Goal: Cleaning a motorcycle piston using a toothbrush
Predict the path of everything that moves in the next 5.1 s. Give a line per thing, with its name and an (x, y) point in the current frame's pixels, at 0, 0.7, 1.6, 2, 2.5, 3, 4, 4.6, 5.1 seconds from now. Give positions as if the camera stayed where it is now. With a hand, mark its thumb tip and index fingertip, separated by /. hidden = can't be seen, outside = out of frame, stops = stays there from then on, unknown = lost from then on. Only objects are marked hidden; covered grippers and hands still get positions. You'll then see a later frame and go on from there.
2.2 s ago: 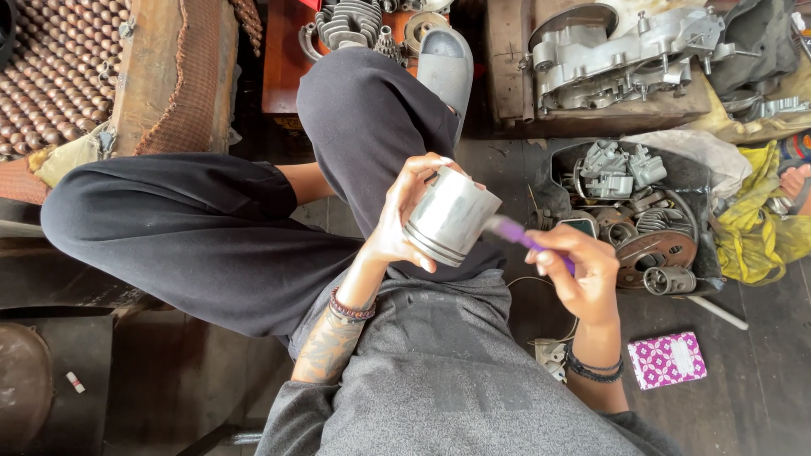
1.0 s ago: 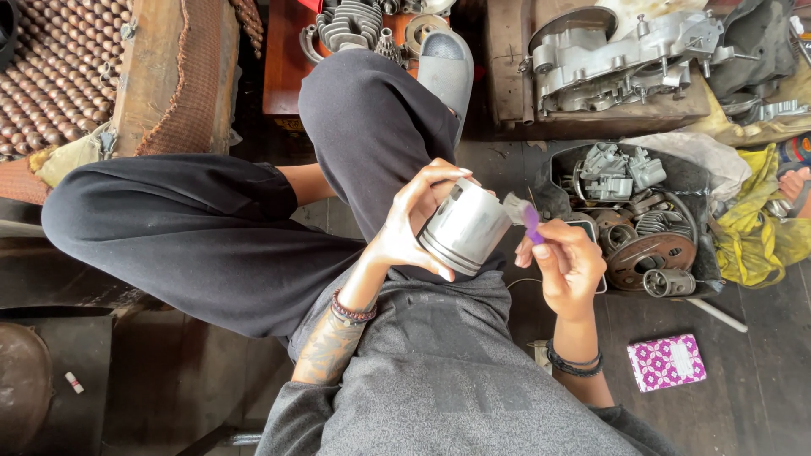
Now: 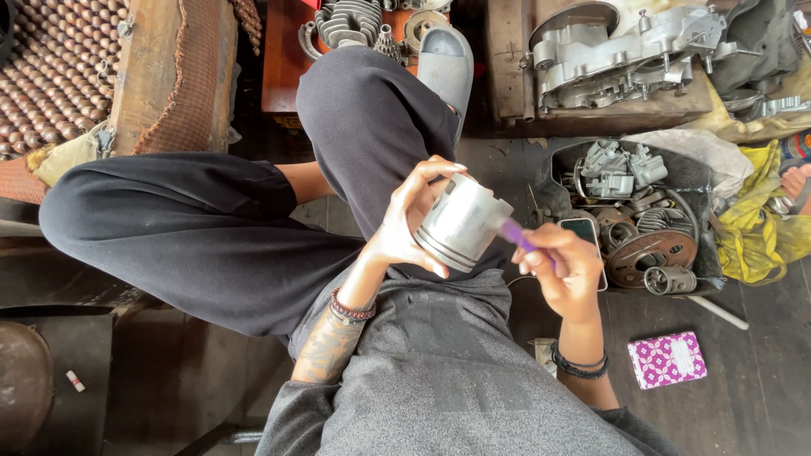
purple toothbrush: (528, 246) (524, 251) (517, 262) (513, 270) (518, 259) (519, 261) (530, 243) (542, 232) (520, 264)
right hand: (525, 251)/(522, 240) (522, 255)/(520, 249) (514, 266)/(512, 265) (508, 272)/(505, 268) (516, 262)/(512, 257) (515, 262)/(510, 257) (530, 246)/(525, 242) (541, 237)/(535, 232) (518, 265)/(514, 260)

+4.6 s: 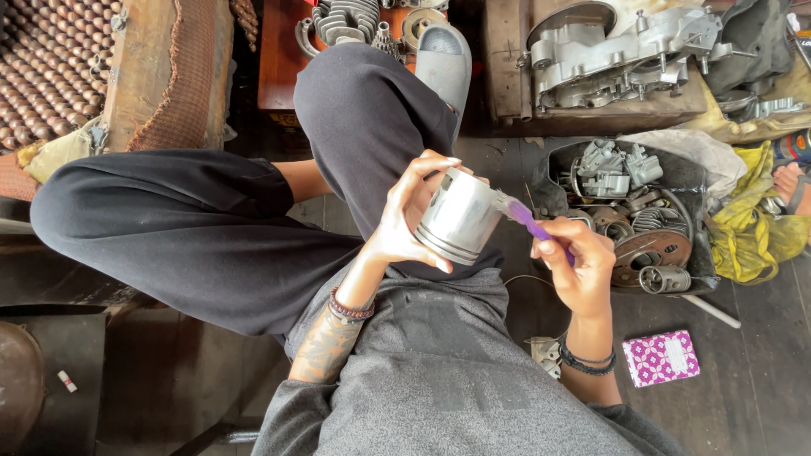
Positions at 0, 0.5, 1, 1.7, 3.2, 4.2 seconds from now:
silver motorcycle piston: (459, 217) (462, 219) (460, 221) (462, 229) (436, 209) (436, 199)
purple toothbrush: (540, 232) (518, 263) (508, 239) (529, 246) (483, 271) (475, 265)
left hand: (453, 276)/(457, 159) (454, 278)/(460, 163) (447, 277)/(456, 161) (447, 289)/(458, 173) (409, 273)/(438, 154) (398, 250)/(430, 146)
right hand: (539, 237)/(533, 231) (516, 264)/(511, 260) (517, 237)/(502, 238) (527, 252)/(510, 247) (485, 275)/(470, 279) (472, 270)/(459, 271)

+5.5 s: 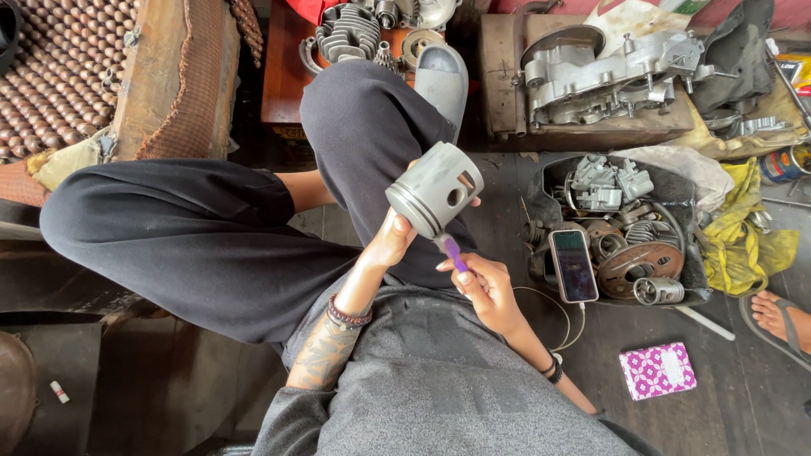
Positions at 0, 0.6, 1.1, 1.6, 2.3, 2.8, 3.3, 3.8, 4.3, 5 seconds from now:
silver motorcycle piston: (435, 190) (440, 190) (446, 196) (443, 196) (434, 196) (441, 203) (446, 207) (439, 222) (459, 222) (474, 254)
purple toothbrush: (459, 262) (462, 263) (466, 265) (465, 264) (461, 262) (462, 266) (470, 263) (552, 253) (664, 288) (546, 281)
left hand: (398, 217)/(434, 167) (394, 230)/(447, 164) (407, 241)/(450, 168) (419, 247)/(452, 161) (426, 255)/(459, 159) (424, 240)/(465, 155) (419, 269)/(461, 161) (412, 276)/(458, 177) (445, 277)/(473, 173) (475, 331)/(472, 193)
right hand: (459, 270)/(441, 267) (461, 269)/(444, 265) (463, 267)/(455, 282) (462, 266)/(456, 283) (461, 266)/(455, 281) (456, 271)/(448, 270) (465, 265)/(458, 273) (565, 267)/(555, 280) (673, 308)/(654, 288) (544, 287)/(539, 275)

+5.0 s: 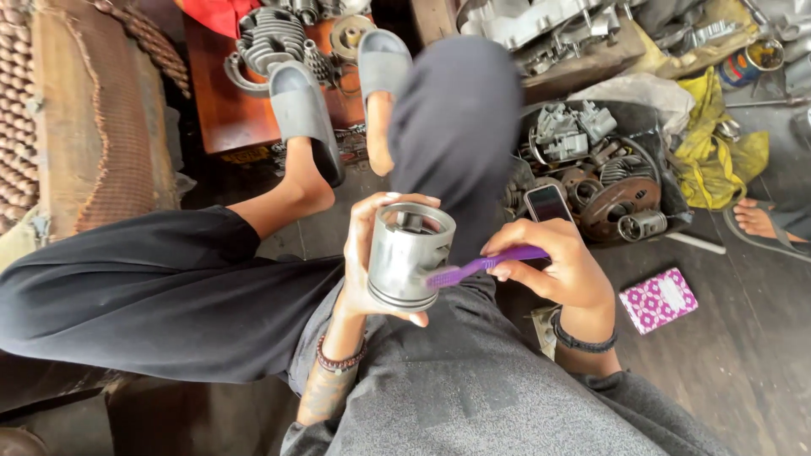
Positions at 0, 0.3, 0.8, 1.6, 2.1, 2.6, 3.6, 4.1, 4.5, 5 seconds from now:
silver motorcycle piston: (409, 256) (397, 250) (425, 225) (451, 247) (444, 249) (417, 208) (408, 209) (403, 204) (420, 212) (417, 217)
purple toothbrush: (494, 261) (516, 197) (565, 244) (558, 252) (568, 236) (556, 210) (511, 212) (508, 225) (513, 204) (515, 202)
left hand: (429, 331)/(393, 196) (431, 310)/(368, 179) (451, 261)/(401, 178) (450, 273)/(458, 208) (466, 292)/(443, 200) (446, 265)/(409, 159) (446, 252)/(386, 155) (439, 251)/(378, 152) (453, 262)/(395, 159) (452, 265)/(396, 159)
right hand: (493, 268)/(487, 256) (524, 216)/(530, 205) (549, 255)/(545, 225) (532, 259)/(488, 263) (570, 246)/(502, 246) (594, 202)/(564, 202) (530, 216)/(509, 214) (526, 227)/(504, 229) (528, 209)/(511, 195) (541, 197)/(513, 201)

